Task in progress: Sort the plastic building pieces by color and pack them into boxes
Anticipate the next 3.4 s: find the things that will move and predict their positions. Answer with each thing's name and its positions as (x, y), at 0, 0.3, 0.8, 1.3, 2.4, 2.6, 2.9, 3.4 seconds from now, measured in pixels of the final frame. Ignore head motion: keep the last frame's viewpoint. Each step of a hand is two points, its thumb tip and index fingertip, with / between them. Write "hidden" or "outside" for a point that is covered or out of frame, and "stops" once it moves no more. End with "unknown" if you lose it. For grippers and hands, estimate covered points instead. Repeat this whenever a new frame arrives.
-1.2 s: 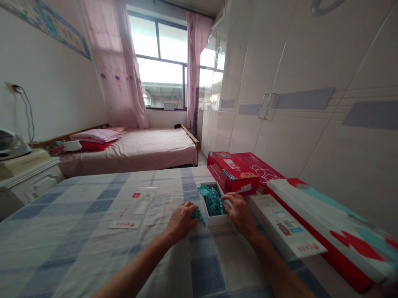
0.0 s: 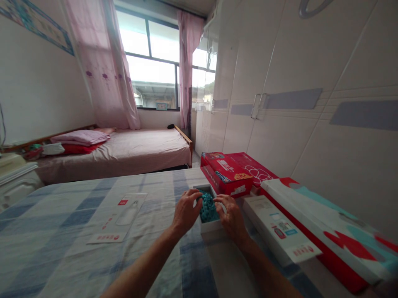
left hand: (201, 200)/(205, 198) (202, 197)/(204, 201) (206, 207)/(205, 204) (206, 214)/(211, 207) (207, 211)/(209, 207) (203, 211)/(205, 203) (206, 210)/(209, 209) (141, 212)/(130, 206)
right hand: (216, 203)/(212, 202) (210, 209)/(208, 203) (211, 209)/(208, 203) (214, 206)/(209, 202) (208, 206)/(203, 200) (209, 207)/(205, 200) (208, 208)/(204, 202) (218, 203)/(215, 198)

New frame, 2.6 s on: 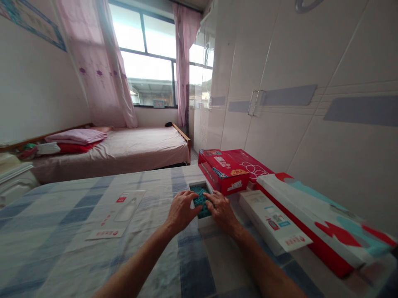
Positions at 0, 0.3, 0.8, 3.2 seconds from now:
white box lid with red print: (116, 214) (116, 214) (116, 214) (202, 201)
left hand: (200, 206)/(202, 198) (203, 205)/(206, 203) (139, 208)/(128, 203) (202, 205)/(192, 193)
right hand: (206, 201)/(202, 196) (205, 203)/(201, 197) (215, 197)/(212, 193) (216, 202)/(213, 194)

